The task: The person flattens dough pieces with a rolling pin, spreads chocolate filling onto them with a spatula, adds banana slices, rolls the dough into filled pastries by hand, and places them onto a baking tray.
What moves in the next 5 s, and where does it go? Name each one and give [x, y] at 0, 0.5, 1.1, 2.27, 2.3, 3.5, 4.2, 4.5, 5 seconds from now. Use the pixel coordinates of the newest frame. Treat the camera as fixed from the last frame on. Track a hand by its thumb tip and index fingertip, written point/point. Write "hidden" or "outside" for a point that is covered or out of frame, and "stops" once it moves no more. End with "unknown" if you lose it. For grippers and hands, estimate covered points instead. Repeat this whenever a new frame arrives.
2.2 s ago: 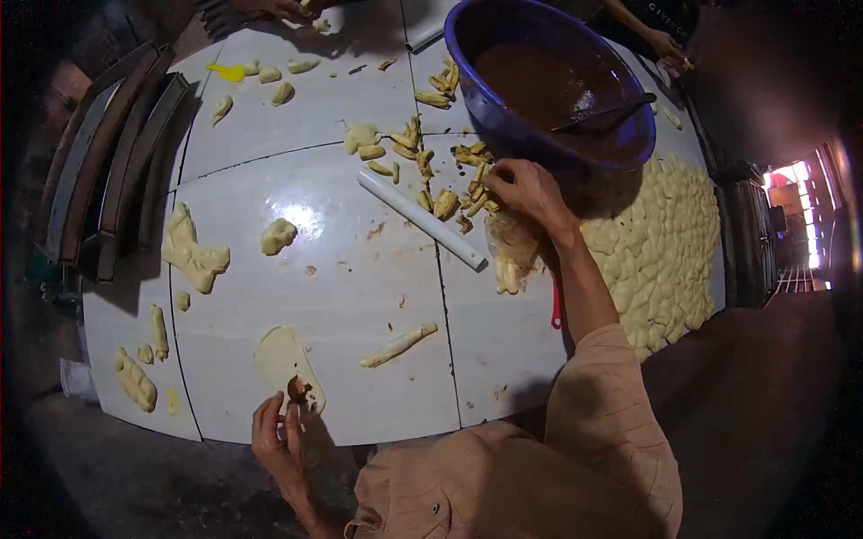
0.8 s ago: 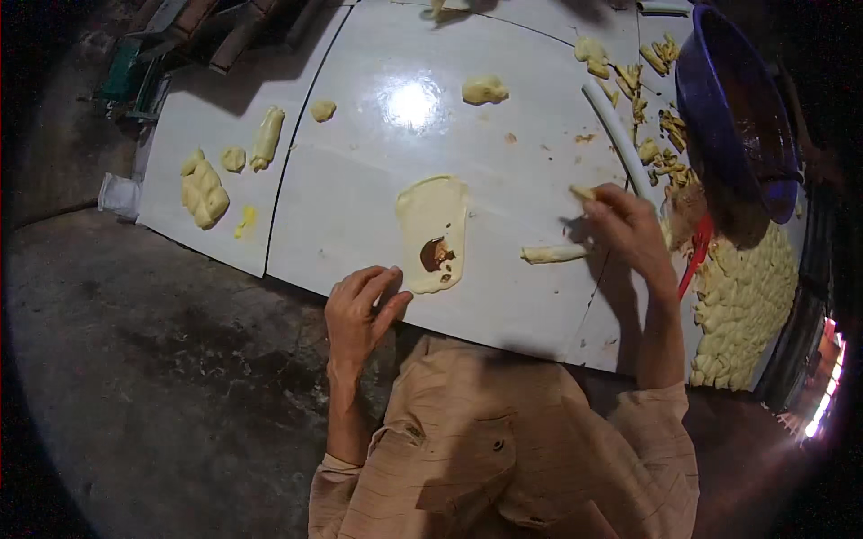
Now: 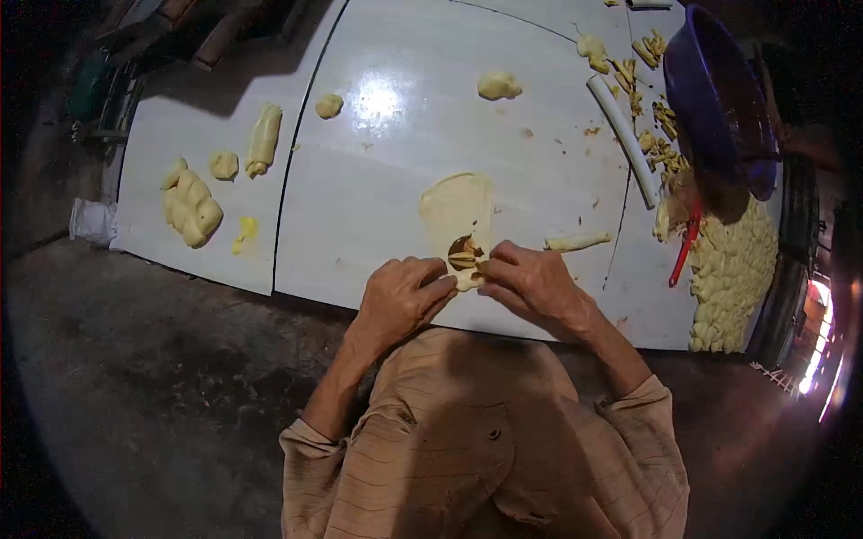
chocolate-filled dough piece: [458, 229] [455, 220] [458, 217] [459, 208] [459, 208] [454, 189] [454, 170] [472, 179] [572, 227]
left hand: [451, 292]/[448, 279] [430, 252]/[435, 232] [437, 251]/[434, 232] [442, 244]/[453, 222] [443, 243]/[453, 222] [429, 206]/[436, 181] [432, 187]/[425, 152] [445, 189]/[443, 173] [545, 240]/[554, 224]
right hand: [490, 287]/[492, 271] [498, 250]/[489, 237] [488, 237]/[491, 227] [478, 235]/[474, 216] [479, 236]/[474, 217] [483, 206]/[478, 181] [488, 171]/[481, 146] [512, 179]/[507, 168] [604, 227]/[599, 215]

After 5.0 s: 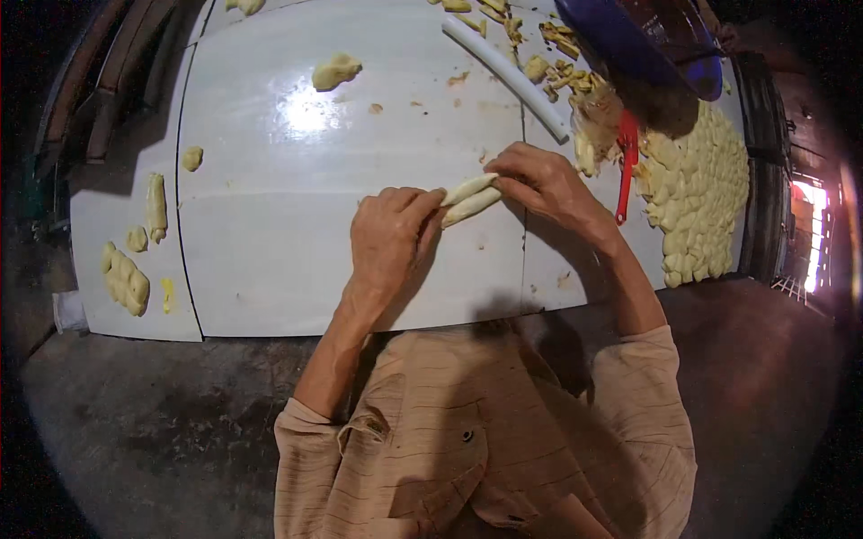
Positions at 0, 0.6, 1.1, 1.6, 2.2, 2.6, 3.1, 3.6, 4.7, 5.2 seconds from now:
chocolate-filled dough piece: [467, 190] [457, 188] [377, 147] hidden [122, 51] [95, 70] hidden hidden hidden hidden
thin dough roll: [472, 206] [466, 203] [352, 170] hidden hidden hidden [65, 101] stops
double-roll filled pastry: [156, 206] [156, 206] [156, 206] [156, 206] [156, 206] [156, 206] [180, 197] [107, 193] [74, 87] hidden
left hand: [434, 214]/[439, 194] [431, 211]/[427, 205] [319, 200]/[316, 172] unknown
right hand: [503, 180]/[496, 167] [492, 195]/[481, 172] [408, 143]/[400, 117] unknown

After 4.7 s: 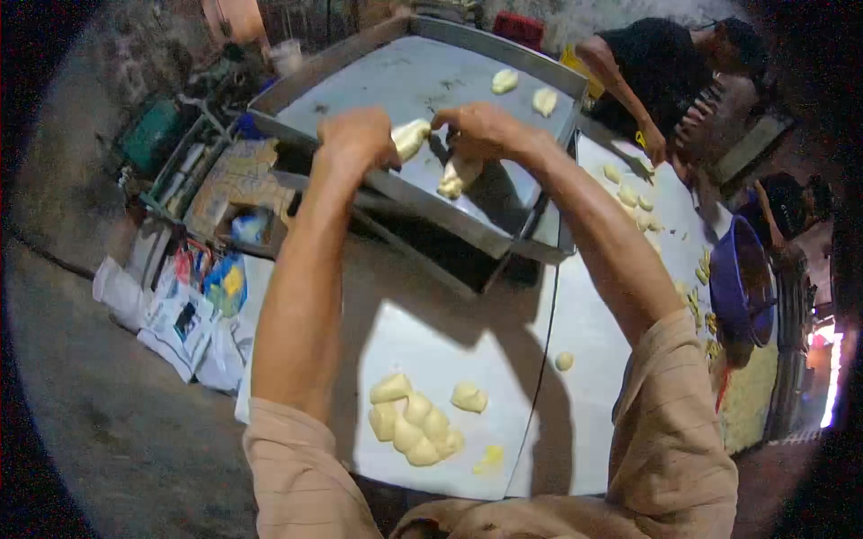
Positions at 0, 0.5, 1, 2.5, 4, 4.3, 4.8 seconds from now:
left hand: [397, 156]/[381, 137] [312, 332]/[286, 302] [394, 457]/[373, 436] [411, 432]/[401, 407] [705, 401]/[707, 389] [700, 446]/[699, 425] [691, 445]/[687, 429]
right hand: [459, 128]/[438, 111] [507, 431]/[500, 406] [579, 459]/[587, 434] [587, 433]/[610, 405] [707, 432]/[709, 432] [697, 430]/[702, 431] [709, 421]/[711, 418]

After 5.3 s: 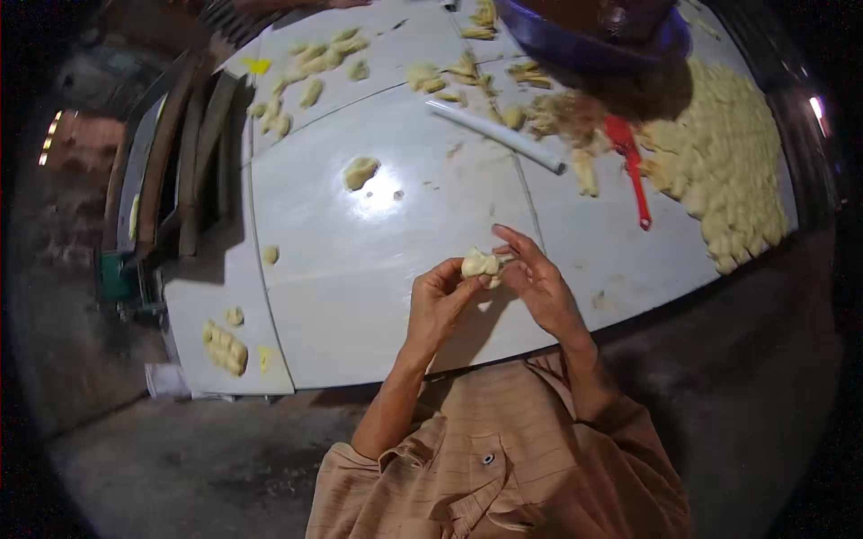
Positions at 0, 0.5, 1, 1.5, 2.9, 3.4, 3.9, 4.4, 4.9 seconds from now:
white rolling pin: [496, 133] [496, 133] [496, 133] [492, 115] [375, 269] [393, 315] [358, 224] [452, 169] [471, 133]
pale dough piece: [481, 265] [375, 300] [378, 290] [387, 287] [368, 279] stops
left hand: [485, 272]/[483, 263] [375, 326]/[351, 307] [407, 330]/[373, 287] [439, 343]/[403, 298] [359, 248]/[336, 214] [386, 325]/[352, 296] [319, 200]/[295, 182] [366, 265]/[349, 233] [392, 275]/[354, 239]
right hand: [505, 268]/[496, 235] [378, 292]/[380, 279] [393, 333]/[383, 276] [509, 138]/[511, 112] [401, 272]/[388, 242] [428, 310]/[411, 285] [360, 199]/[350, 160] [451, 202]/[446, 169] [375, 228]/[374, 207]

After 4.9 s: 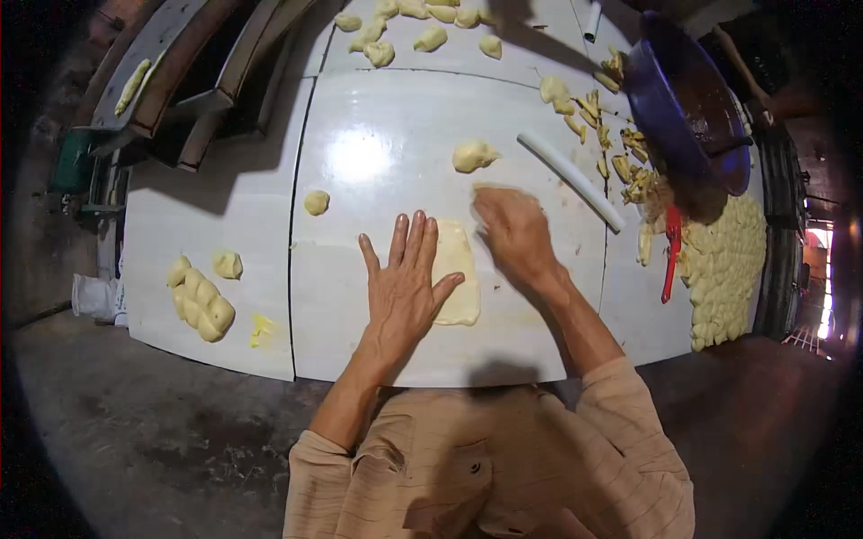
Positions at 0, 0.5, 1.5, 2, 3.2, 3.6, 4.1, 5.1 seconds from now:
white rolling pin: [572, 181] [572, 181] [572, 181] [572, 181] [533, 220] [531, 261] [534, 309] [519, 203]
pale dough piece: [473, 156] [524, 209] [537, 266] [540, 269] [547, 265] stops
left hand: [458, 272]/[429, 218] [471, 255]/[440, 198] [541, 318]/[531, 262] [554, 324]/[549, 273] [514, 156]/[491, 117] [534, 217]/[522, 165] [527, 310]/[512, 270] [502, 131]/[501, 98]
right hand: [473, 220]/[473, 195] [526, 186]/[517, 182] [546, 289]/[550, 255] [585, 229]/[589, 201] [558, 172]/[574, 139] [563, 259]/[563, 225] [554, 315]/[560, 290] [548, 193]/[548, 161]

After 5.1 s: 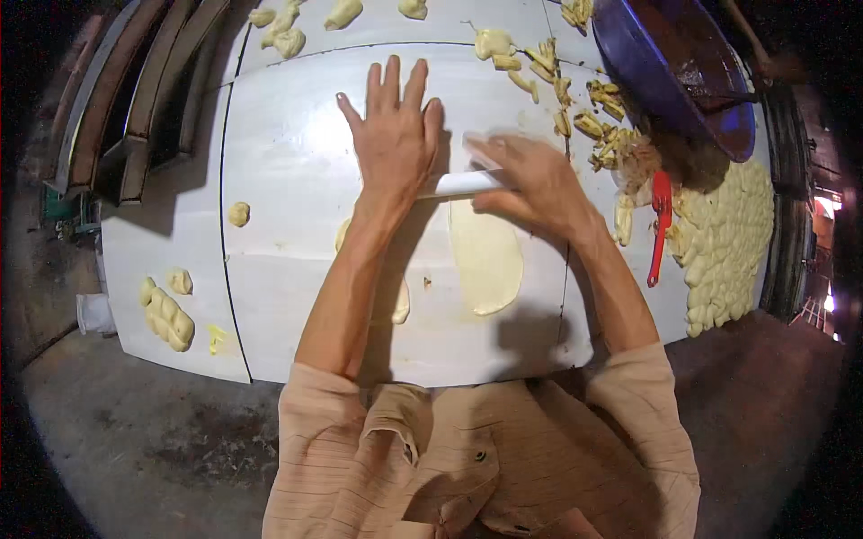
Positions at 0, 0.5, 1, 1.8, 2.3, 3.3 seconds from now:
white rolling pin: [456, 183] [576, 166] stops
red spatula: [661, 222] [661, 222] [661, 222] [670, 217] [729, 202] [651, 87]
left hand: [428, 101]/[419, 64] [490, 230]/[467, 172] [402, 252]/[368, 197] [369, 277]/[323, 231] [400, 328]/[360, 298] [393, 336]/[350, 312]
right hand: [489, 169]/[487, 129] [470, 237]/[481, 171] [430, 260]/[440, 186] [662, 242]/[677, 232] [733, 227]/[734, 215] [664, 89]/[659, 78]

